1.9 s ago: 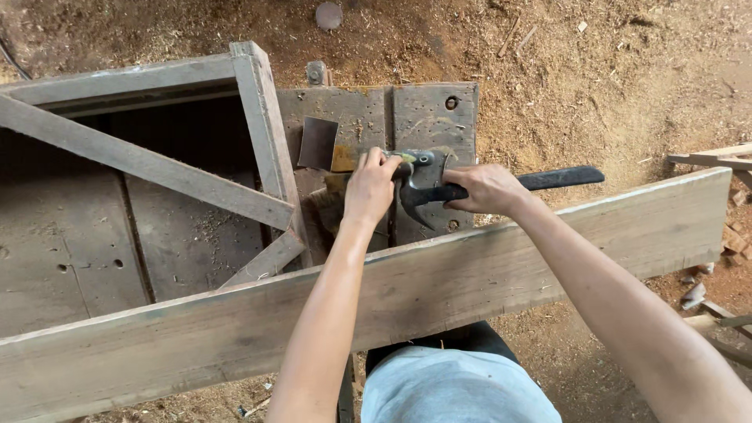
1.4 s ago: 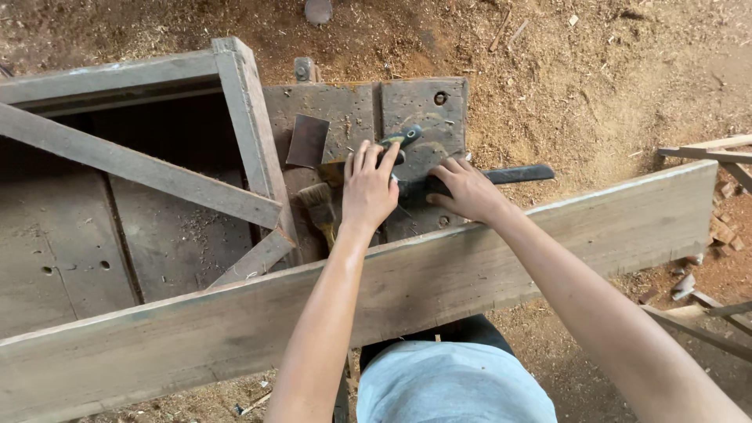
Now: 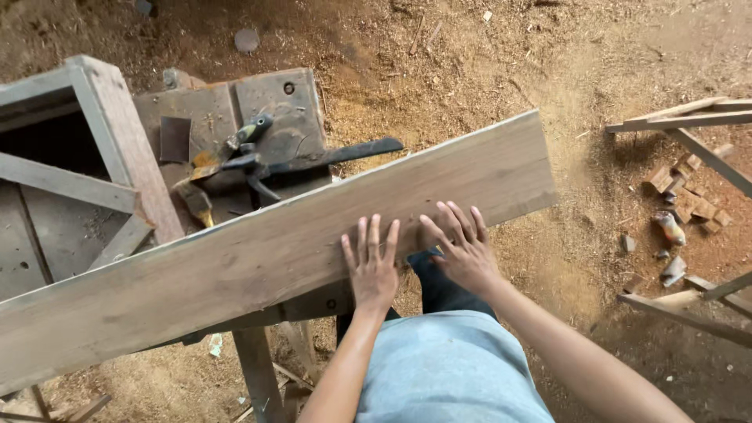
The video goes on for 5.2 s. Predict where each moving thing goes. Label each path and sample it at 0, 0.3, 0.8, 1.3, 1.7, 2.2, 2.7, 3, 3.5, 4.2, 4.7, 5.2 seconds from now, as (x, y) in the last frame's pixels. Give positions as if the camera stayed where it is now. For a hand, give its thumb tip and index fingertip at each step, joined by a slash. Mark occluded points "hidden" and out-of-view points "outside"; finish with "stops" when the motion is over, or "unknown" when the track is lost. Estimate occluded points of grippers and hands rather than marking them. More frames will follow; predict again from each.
long wooden plank: (282, 253) (292, 246) (287, 253) (283, 271) (264, 264) (254, 234) (275, 268) (282, 251) (295, 245) (309, 228) stops
claw hammer with black handle: (311, 161) (311, 161) (311, 161) (311, 161) (311, 161) (311, 161) (311, 161) (311, 161) (311, 161) (346, 119) (481, 215) (709, 343)
black-handled scraper: (221, 168) (221, 168) (221, 168) (221, 168) (221, 168) (221, 168) (221, 168) (221, 168) (221, 168) (243, 132) (349, 185) (536, 265)
left hand: (384, 257)/(396, 219) (374, 247)/(398, 211) (375, 248)/(400, 209) (358, 279)/(386, 226) (340, 253)/(341, 230) (367, 201)/(340, 181) (397, 212)/(372, 203) (402, 196)/(377, 196) (374, 161)/(372, 165) (284, 139)/(285, 119) (400, 202)/(389, 175) (552, 263)/(546, 237)
right hand: (434, 255)/(425, 218) (473, 226)/(444, 203) (473, 221)/(445, 199) (479, 248)/(442, 218) (455, 220)/(417, 214) (452, 161)/(450, 96) (551, 174)/(555, 202) (561, 163)/(568, 179) (358, 159)/(343, 133) (354, 149)/(352, 128) (472, 247)/(473, 223) (642, 353)/(648, 338)

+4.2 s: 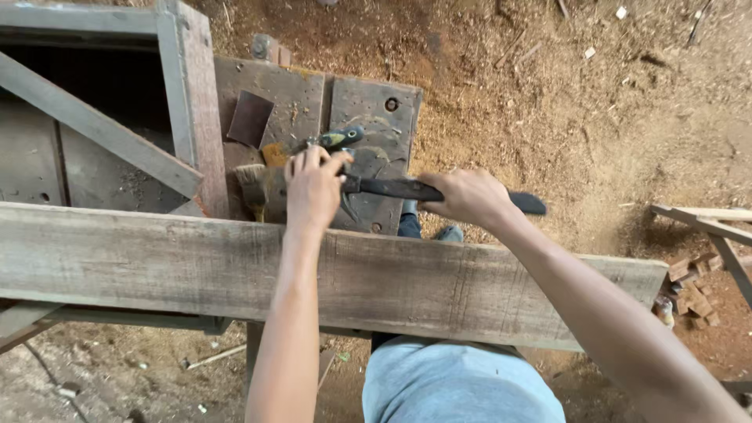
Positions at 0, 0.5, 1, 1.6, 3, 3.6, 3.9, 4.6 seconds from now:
claw hammer with black handle: (423, 190) (550, 383) outside outside outside outside outside outside
black-handled scraper: (308, 180) (463, 422) outside outside outside outside outside outside
left hand: (343, 177)/(352, 157) (477, 364)/(479, 340) outside (573, 422)/(575, 399) outside outside outside outside
right hand: (416, 214)/(419, 183) (516, 386)/(523, 354) outside outside outside outside outside outside

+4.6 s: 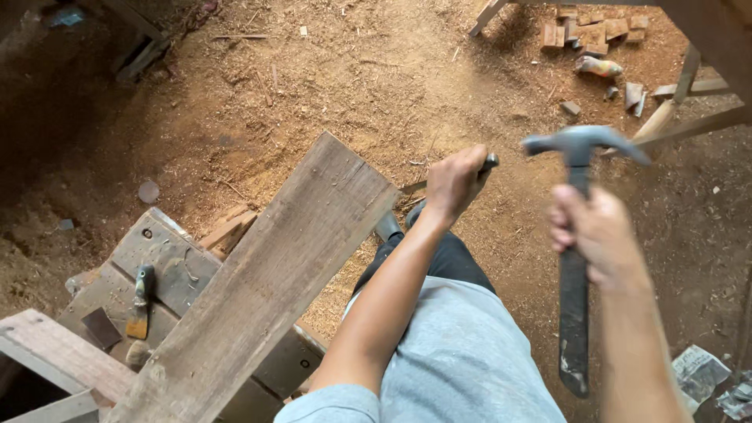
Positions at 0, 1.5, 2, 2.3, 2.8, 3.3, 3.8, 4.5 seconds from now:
claw hammer with black handle: (576, 233) (565, 257) (595, 247) (578, 266) (597, 242) (555, 246) (595, 246) (588, 223)
black-handled scraper: (451, 176) (446, 180) (445, 182) (439, 191) (433, 186) (435, 190) (437, 192) (429, 175)
left hand: (489, 160)/(478, 159) (489, 168)/(474, 170) (485, 170)/(475, 170) (480, 171)/(468, 171) (471, 170)/(459, 171) (472, 174)/(462, 175) (472, 179)/(461, 181) (466, 161)/(457, 158)
right hand: (561, 191)/(565, 201) (545, 219)/(550, 226) (554, 208)/(559, 216) (548, 210)/(552, 219) (560, 202)/(569, 210) (534, 202)/(541, 213) (566, 214)/(574, 223) (552, 191)/(553, 201)

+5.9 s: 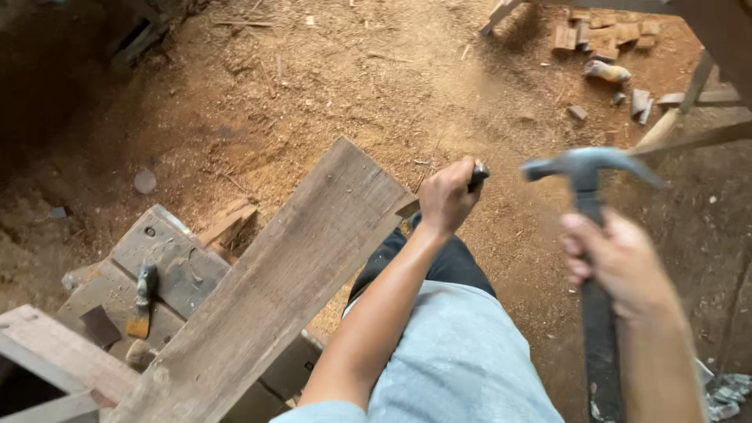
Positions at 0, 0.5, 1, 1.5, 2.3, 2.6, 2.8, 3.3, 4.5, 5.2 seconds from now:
claw hammer with black handle: (593, 264) (623, 235) (566, 251) (562, 282) (575, 290) (544, 278) (609, 264) (563, 271) (553, 280) (591, 270)
black-handled scraper: (445, 192) (447, 186) (446, 193) (439, 203) (436, 207) (437, 197) (437, 200) (442, 206) (441, 205) (437, 211)
left hand: (486, 166)/(476, 167) (488, 175)/(473, 177) (485, 178)/(473, 175) (478, 183)/(467, 193) (476, 191)/(465, 187) (475, 186)/(462, 188) (476, 190)/(464, 188) (479, 191)/(469, 191) (480, 196)/(468, 194) (473, 193)/(464, 195)
right hand: (566, 213)/(573, 221) (583, 201)/(591, 209) (545, 221)/(552, 229) (534, 238)/(542, 247) (548, 237)/(556, 246) (532, 238)/(543, 248) (568, 226)/(571, 237) (535, 235)/(543, 242) (535, 234)/(546, 241) (557, 230)/(565, 240)

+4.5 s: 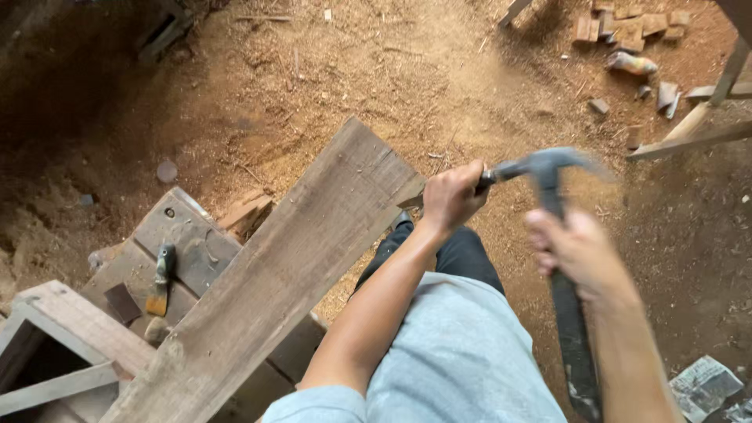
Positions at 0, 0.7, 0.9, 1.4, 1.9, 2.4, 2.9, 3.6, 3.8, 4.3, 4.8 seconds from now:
claw hammer with black handle: (560, 261) (600, 251) (572, 275) (598, 260) (587, 266) (547, 267) (542, 264) (537, 263) (568, 256) (569, 251) (543, 261)
black-handled scraper: (449, 190) (445, 197) (443, 197) (438, 191) (436, 196) (434, 194) (430, 197) (426, 198) (424, 197) (421, 201) (422, 203)
left hand: (488, 181)/(476, 180) (481, 179)/(472, 181) (482, 177)/(471, 179) (471, 180)/(460, 181) (472, 184)/(461, 184) (471, 181)/(462, 183) (467, 184)/(458, 182) (466, 187)/(457, 182) (460, 186)/(452, 181) (456, 188)/(452, 183) (458, 195)/(447, 191)
right hand: (542, 215)/(553, 222) (564, 211)/(573, 221) (549, 221)/(560, 231) (558, 220)/(565, 226) (548, 228)/(554, 235) (525, 227)/(534, 232) (518, 226)/(527, 233) (512, 222)/(521, 229) (527, 220)/(534, 227) (533, 216)/(539, 226) (519, 223)/(525, 229)

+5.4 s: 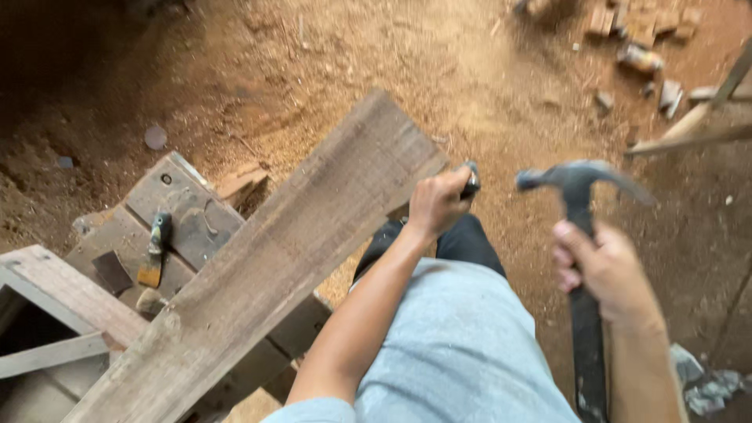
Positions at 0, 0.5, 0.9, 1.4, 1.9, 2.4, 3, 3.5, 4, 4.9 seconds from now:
claw hammer with black handle: (584, 270) (600, 288) (654, 272) (648, 256) (649, 262) (611, 274) (640, 280) (637, 271) (647, 253) (622, 252)
black-handled scraper: (437, 197) (445, 236) (480, 167) (497, 173) (496, 177) (496, 177) (499, 177) (501, 175) (497, 165) (498, 165)
left hand: (471, 193)/(462, 189) (480, 230)/(470, 231) (522, 164)/(512, 160) (538, 177)/(533, 171) (536, 173)/(527, 168) (533, 181)/(527, 175) (539, 178)/(531, 176) (536, 175)/(534, 169) (537, 163)/(528, 161) (539, 158)/(528, 156)
right hand: (552, 230)/(555, 239) (567, 261)/(574, 273) (623, 240)/(626, 246) (622, 223)/(625, 232) (619, 218)/(614, 229) (592, 246)/(591, 254) (613, 253)/(610, 255) (604, 234)/(605, 246) (609, 212)/(610, 221) (595, 218)/(598, 224)

